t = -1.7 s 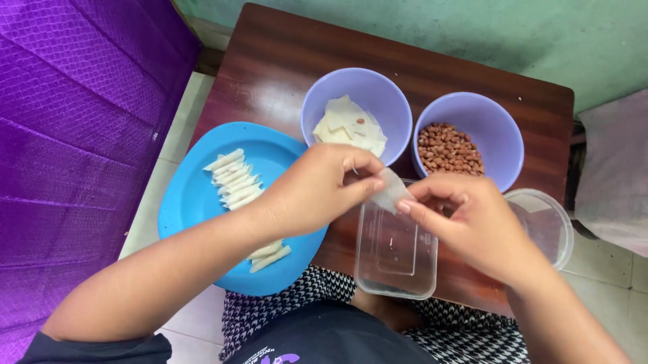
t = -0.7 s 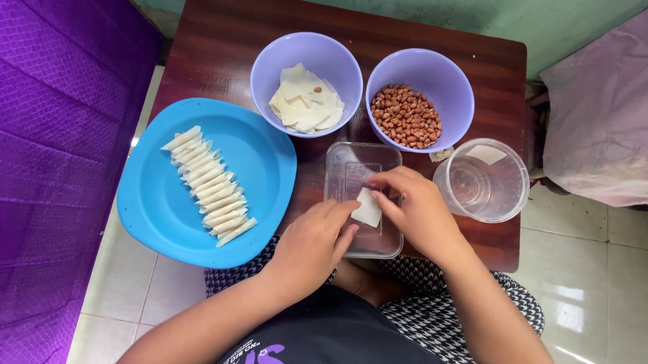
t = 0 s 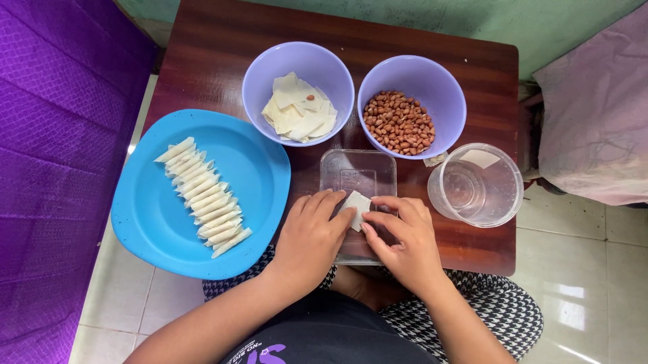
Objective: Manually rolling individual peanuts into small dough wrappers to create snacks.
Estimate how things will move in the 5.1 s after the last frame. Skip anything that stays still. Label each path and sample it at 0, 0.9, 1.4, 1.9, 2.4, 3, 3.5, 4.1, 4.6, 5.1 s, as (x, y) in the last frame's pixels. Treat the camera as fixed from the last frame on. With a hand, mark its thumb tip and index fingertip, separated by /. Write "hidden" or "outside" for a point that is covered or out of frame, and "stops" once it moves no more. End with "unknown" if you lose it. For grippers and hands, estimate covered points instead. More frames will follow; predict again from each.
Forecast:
left hand: (347, 222)/(354, 208) (402, 116)/(397, 131) (392, 122)/(399, 132) (406, 119)/(402, 129) (365, 224)/(374, 206) (355, 214)/(361, 199) (353, 216)/(364, 200) (362, 224)/(367, 210) (356, 224)/(368, 210) (353, 222)/(363, 209)
right hand: (363, 224)/(360, 215) (432, 137)/(426, 129) (423, 146)/(418, 138) (427, 134)/(428, 128) (377, 229)/(378, 218) (363, 223)/(361, 214) (364, 227)/(359, 220) (484, 217)/(468, 195) (474, 193)/(463, 183) (429, 229)/(411, 202)

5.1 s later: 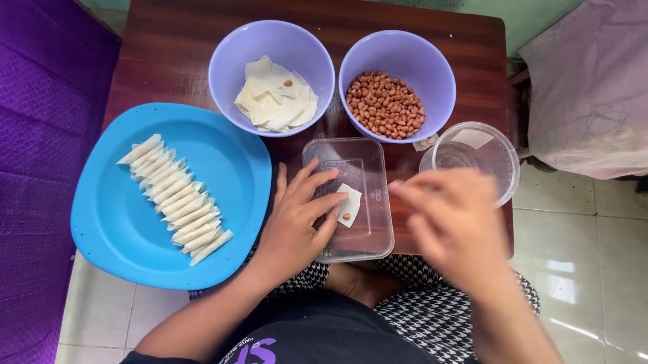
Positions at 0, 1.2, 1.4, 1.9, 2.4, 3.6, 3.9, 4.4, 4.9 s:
left hand: (335, 215)/(345, 200) (335, 219)/(344, 201) (336, 221)/(345, 198) (336, 220)/(342, 197) (334, 216)/(344, 197) (334, 217)/(344, 178) (335, 219)/(344, 183) (338, 214)/(339, 211) (338, 216)/(335, 211)
right hand: (415, 217)/(395, 189) (346, 226)/(339, 216) (346, 222)/(340, 215) (344, 219)/(338, 214) (343, 214)/(340, 211) (342, 215)/(339, 207) (341, 218)/(343, 210) (345, 213)/(345, 208) (345, 213)/(344, 207)

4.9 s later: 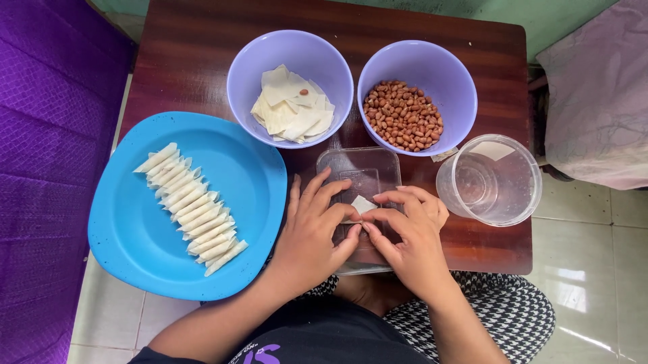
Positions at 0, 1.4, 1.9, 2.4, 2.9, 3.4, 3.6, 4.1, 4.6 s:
left hand: (355, 225)/(353, 220) (354, 228)/(352, 211) (353, 226)/(348, 216) (353, 221)/(349, 213) (353, 219)/(348, 213) (350, 217)/(347, 212) (351, 216)/(347, 211) (347, 219)/(352, 206) (351, 224)/(355, 207)

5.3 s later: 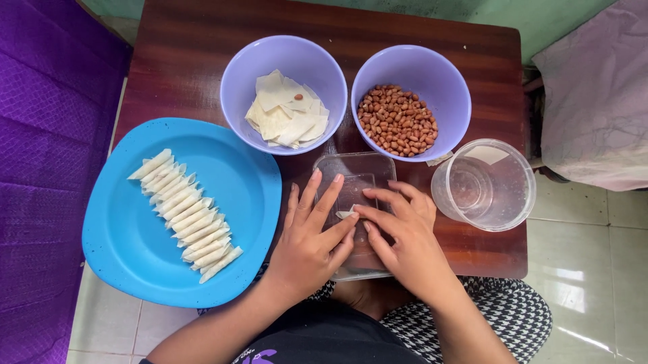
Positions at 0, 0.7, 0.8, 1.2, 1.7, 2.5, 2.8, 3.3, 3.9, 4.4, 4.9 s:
left hand: (351, 235)/(356, 216) (350, 234)/(354, 217) (350, 234)/(354, 217) (350, 234)/(353, 217) (351, 226)/(354, 220) (350, 227)/(354, 219) (348, 225)/(352, 214) (347, 224)/(344, 219) (352, 223)/(346, 214) (352, 220)/(346, 214) (361, 226)/(360, 215)
right hand: (366, 232)/(355, 211) (473, 192)/(461, 180) (476, 185)/(459, 167) (413, 238)/(386, 205) (375, 212)/(352, 211) (358, 229)/(354, 215) (357, 222)/(359, 216) (360, 224)/(357, 218) (362, 220)/(356, 215) stops

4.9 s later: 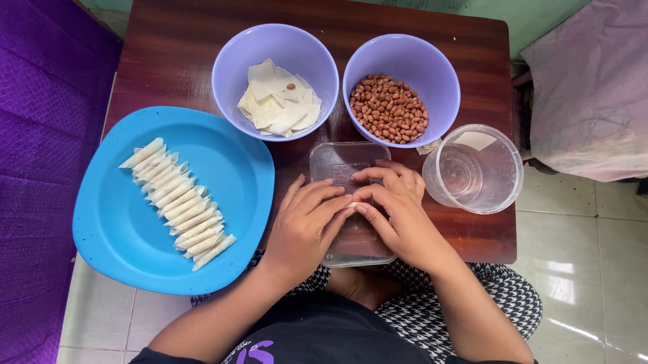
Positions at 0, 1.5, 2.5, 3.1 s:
small white dough wrapper: (352, 205) (304, 267) (83, 208) (107, 201)
left hand: (353, 210)/(352, 199) (309, 277)/(311, 265) (87, 215)/(80, 201) (98, 211)/(104, 203)
right hand: (355, 204)/(351, 203) (316, 274)/(314, 263) (98, 205)/(85, 200) (113, 200)/(109, 197)

